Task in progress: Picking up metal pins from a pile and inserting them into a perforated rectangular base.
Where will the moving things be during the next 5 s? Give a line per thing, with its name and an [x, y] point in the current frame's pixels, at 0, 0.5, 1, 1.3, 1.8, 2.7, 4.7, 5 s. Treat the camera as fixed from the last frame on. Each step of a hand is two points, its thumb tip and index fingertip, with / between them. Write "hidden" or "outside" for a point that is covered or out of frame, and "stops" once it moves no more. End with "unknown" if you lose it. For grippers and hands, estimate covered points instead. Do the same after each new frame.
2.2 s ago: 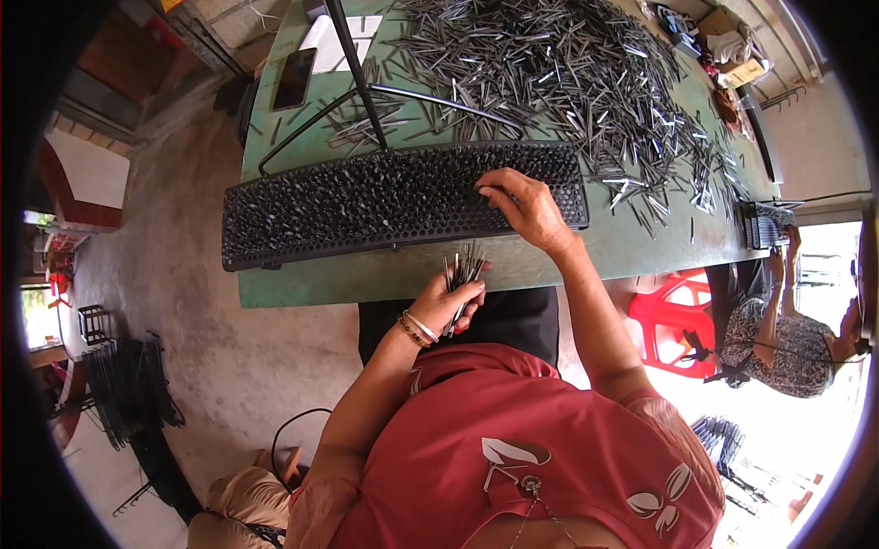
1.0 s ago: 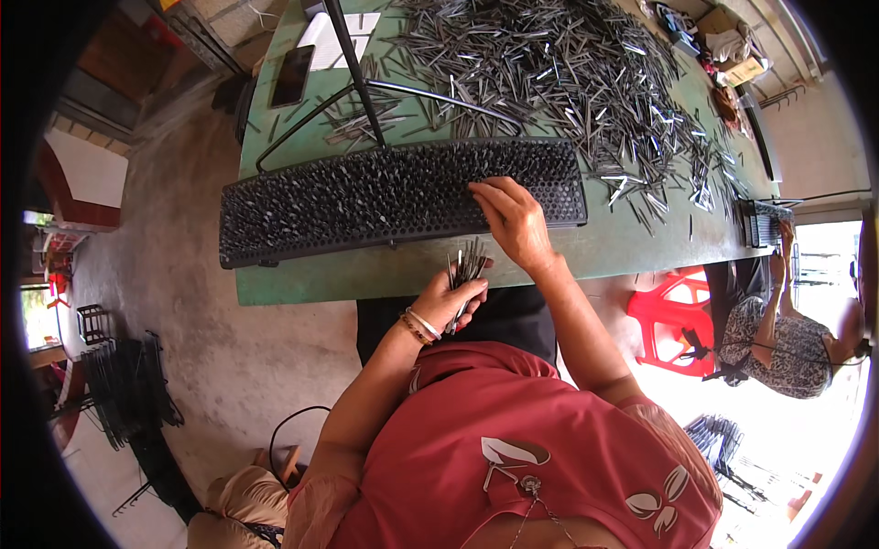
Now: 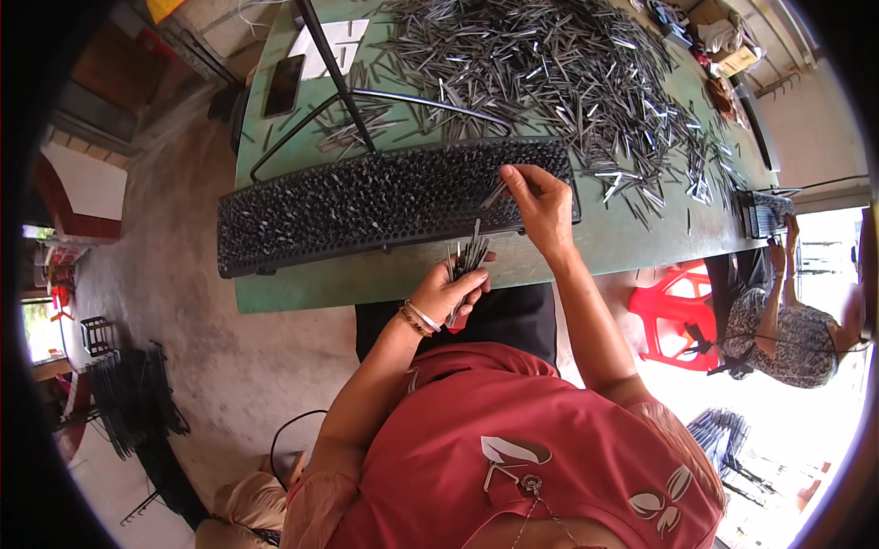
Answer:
right hand: [503, 175]/[504, 177] [490, 191]/[487, 181] [482, 199]/[480, 185] [484, 195]/[483, 180] [487, 223]/[485, 216] [494, 198]/[493, 182] [493, 223]/[492, 220] [473, 194]/[476, 182]

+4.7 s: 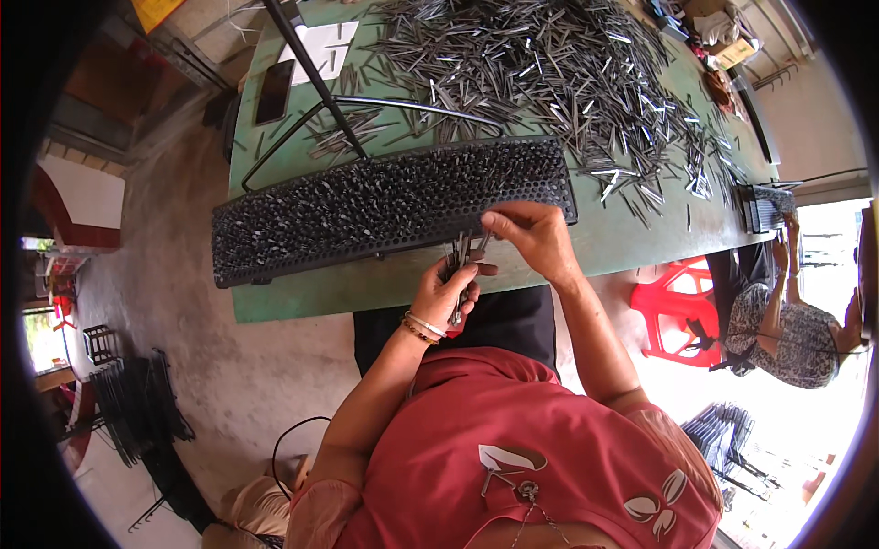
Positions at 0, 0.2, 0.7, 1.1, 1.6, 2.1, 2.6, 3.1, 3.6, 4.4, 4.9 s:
right hand: [486, 227]/[486, 223] [464, 198]/[467, 185] [454, 205]/[455, 191] [454, 207]/[453, 193] [453, 213]/[450, 197] [459, 212]/[456, 200] [461, 216]/[458, 203] [481, 225]/[479, 224] [482, 198]/[485, 184] [479, 210]/[472, 194] [472, 235]/[471, 234]

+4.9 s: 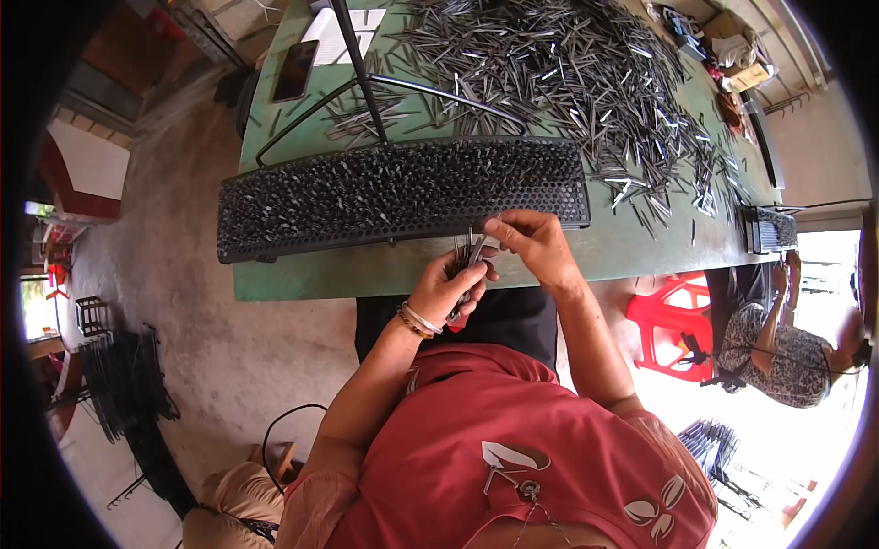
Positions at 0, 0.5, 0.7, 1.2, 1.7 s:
left hand: [479, 264]/[491, 258] [464, 269]/[475, 265] [465, 269]/[476, 264] [457, 264]/[473, 259] [472, 264]/[486, 258]
right hand: [489, 229]/[487, 228] [469, 200]/[468, 179] [467, 201]/[465, 179] [457, 212]/[455, 194] [486, 211]/[485, 208]

